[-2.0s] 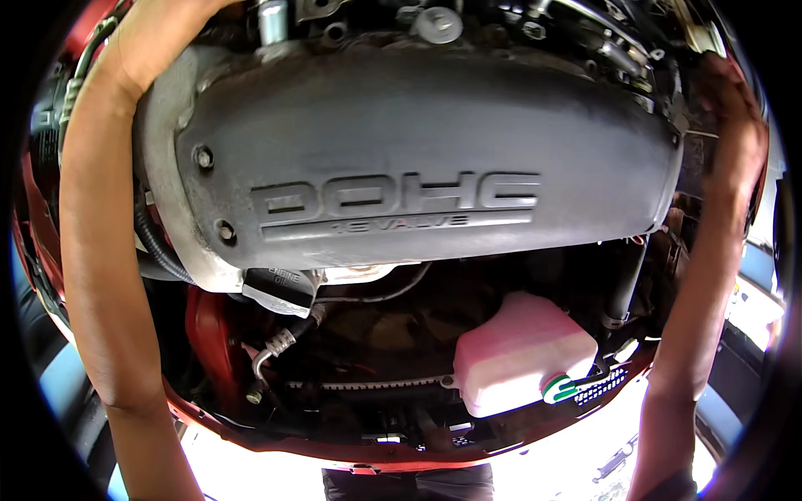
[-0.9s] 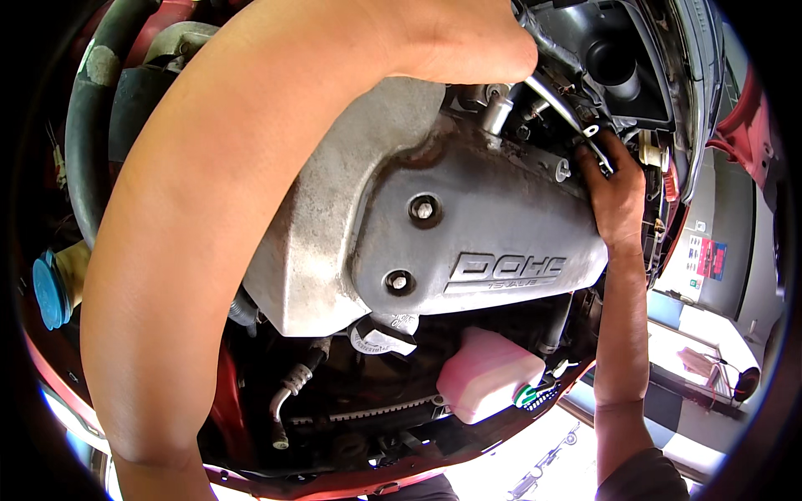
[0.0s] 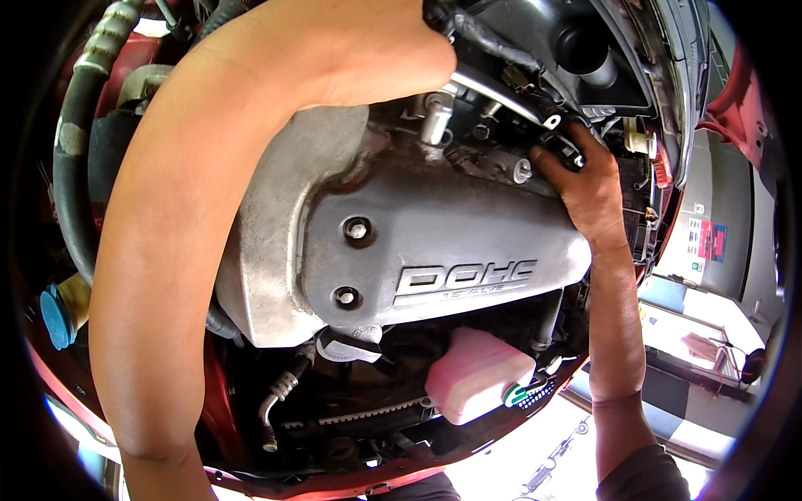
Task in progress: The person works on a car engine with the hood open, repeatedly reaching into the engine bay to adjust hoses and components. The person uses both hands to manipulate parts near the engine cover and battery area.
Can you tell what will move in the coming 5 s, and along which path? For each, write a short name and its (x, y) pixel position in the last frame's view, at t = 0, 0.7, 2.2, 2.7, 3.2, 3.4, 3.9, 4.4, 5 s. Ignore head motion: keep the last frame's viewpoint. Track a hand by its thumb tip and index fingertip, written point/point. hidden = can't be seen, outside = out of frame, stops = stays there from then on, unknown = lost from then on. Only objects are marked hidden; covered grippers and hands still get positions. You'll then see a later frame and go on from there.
silver metal fuel rail: (533, 113) (518, 114) (487, 100) (489, 98) (500, 101) (497, 101) (495, 106) (484, 112) (484, 116)
left hand: (421, 74)/(358, 89) (420, 70)/(380, 55) (314, 70)/(333, 43) (328, 56)/(311, 27) (356, 47)/(349, 28) (347, 48)/(346, 29) (332, 72)/(337, 32) (321, 84)/(323, 82) (329, 88)/(334, 90)
right hand: (540, 152)/(555, 126) (543, 131)/(543, 139) (532, 138)/(527, 128) (534, 132)/(532, 120) (539, 130)/(535, 125) (538, 131)/(534, 125) (534, 134)/(532, 125) (528, 143)/(530, 125) (531, 118)/(534, 125)

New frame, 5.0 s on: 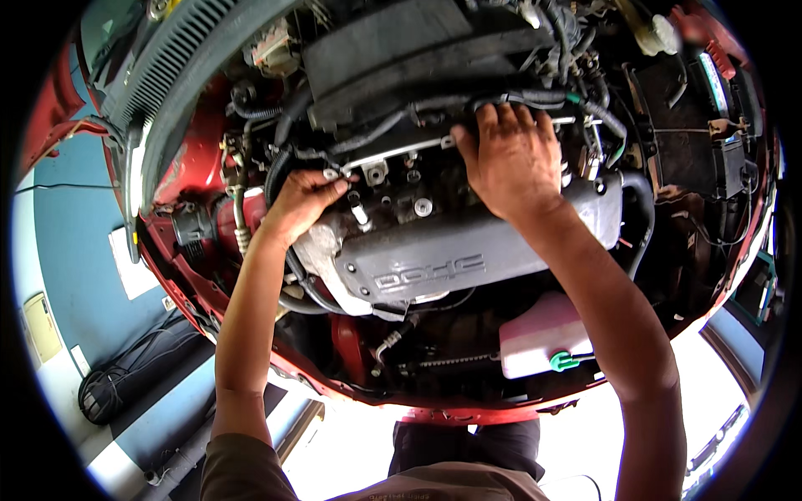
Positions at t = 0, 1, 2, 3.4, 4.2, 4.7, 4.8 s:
silver metal fuel rail: (444, 142) (459, 118) (459, 119) hidden hidden hidden hidden
left hand: (347, 185)/(354, 179) (360, 177)/(363, 159) (361, 176)/(362, 166) (325, 150)/(337, 156) (315, 159)/(325, 158) stops
right hand: (465, 129)/(489, 119) (484, 119)/(493, 100) (483, 126)/(487, 106) (484, 130)/(491, 98) (467, 134)/(480, 99) (469, 137)/(483, 102) (472, 136)/(486, 101)

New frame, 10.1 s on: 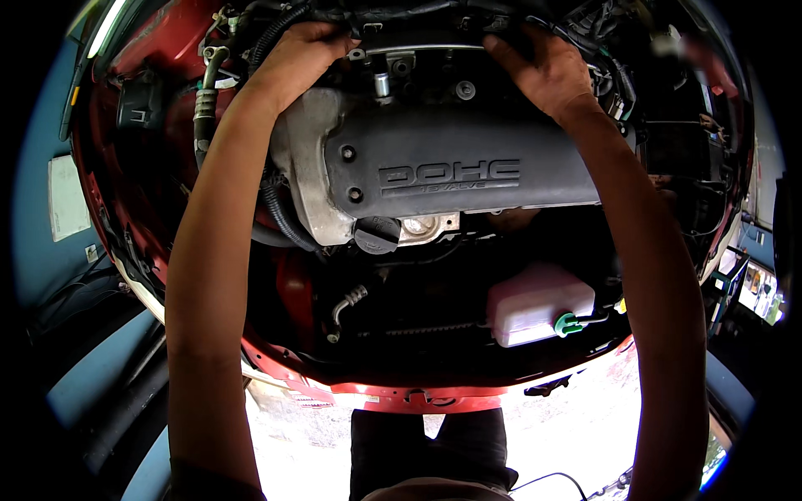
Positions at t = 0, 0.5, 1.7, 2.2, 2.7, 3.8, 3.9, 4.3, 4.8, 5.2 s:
silver metal fuel rail: (479, 48) (470, 53) (494, 45) (492, 45) (486, 57) (492, 63) (493, 63) (484, 68) stops
left hand: (353, 42)/(350, 43) (285, 55)/(313, 25) (444, 40)/(419, 36) (456, 30)/(432, 39) (448, 48)/(420, 39) (462, 76)/(419, 48) (470, 74)/(421, 44) (476, 72)/(427, 43) (483, 68)/(430, 47) (483, 66)/(439, 42)
right hand: (482, 43)/(509, 35) (475, 49)/(506, 56) (649, 63)/(631, 52) (640, 84)/(634, 75) (610, 81)/(615, 73) (594, 101)/(586, 96) (593, 101)/(583, 95) (588, 104)/(577, 99) (574, 95)/(570, 95) (576, 99)/(569, 95)

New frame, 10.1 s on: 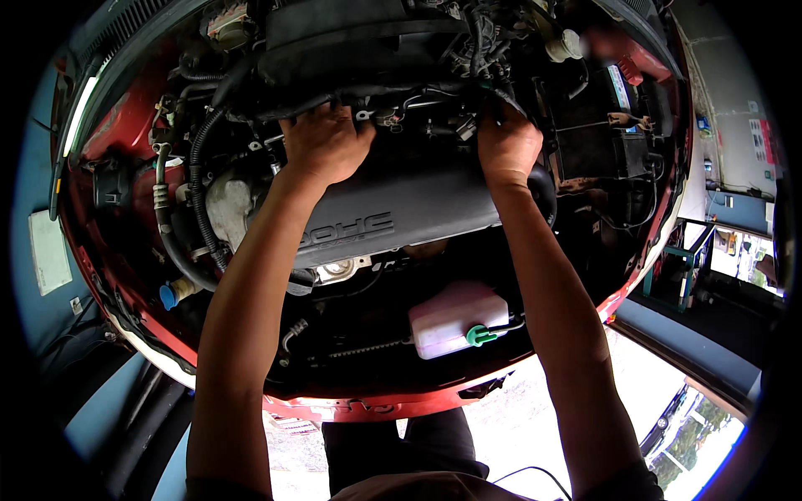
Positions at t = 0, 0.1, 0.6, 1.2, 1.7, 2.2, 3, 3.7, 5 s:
silver metal fuel rail: (376, 113) (377, 113) (393, 114) (384, 125) (376, 123) (370, 124) (369, 126) (362, 120) (366, 117)
left hand: (366, 120)/(339, 98) (364, 127)/(339, 108) (377, 121)/(360, 114) (389, 119)/(371, 111) (359, 143)/(352, 140) (254, 142)/(256, 130) (255, 142)/(256, 138) (235, 132)/(245, 131) (250, 128)/(248, 129)
right hand: (485, 102)/(490, 101) (481, 102)/(489, 105) (476, 109)/(488, 108) (480, 116)/(491, 112) (483, 109)/(493, 107) (484, 110)/(493, 106) (480, 112)/(491, 111) (523, 154)/(520, 143) (530, 289)/(553, 281)

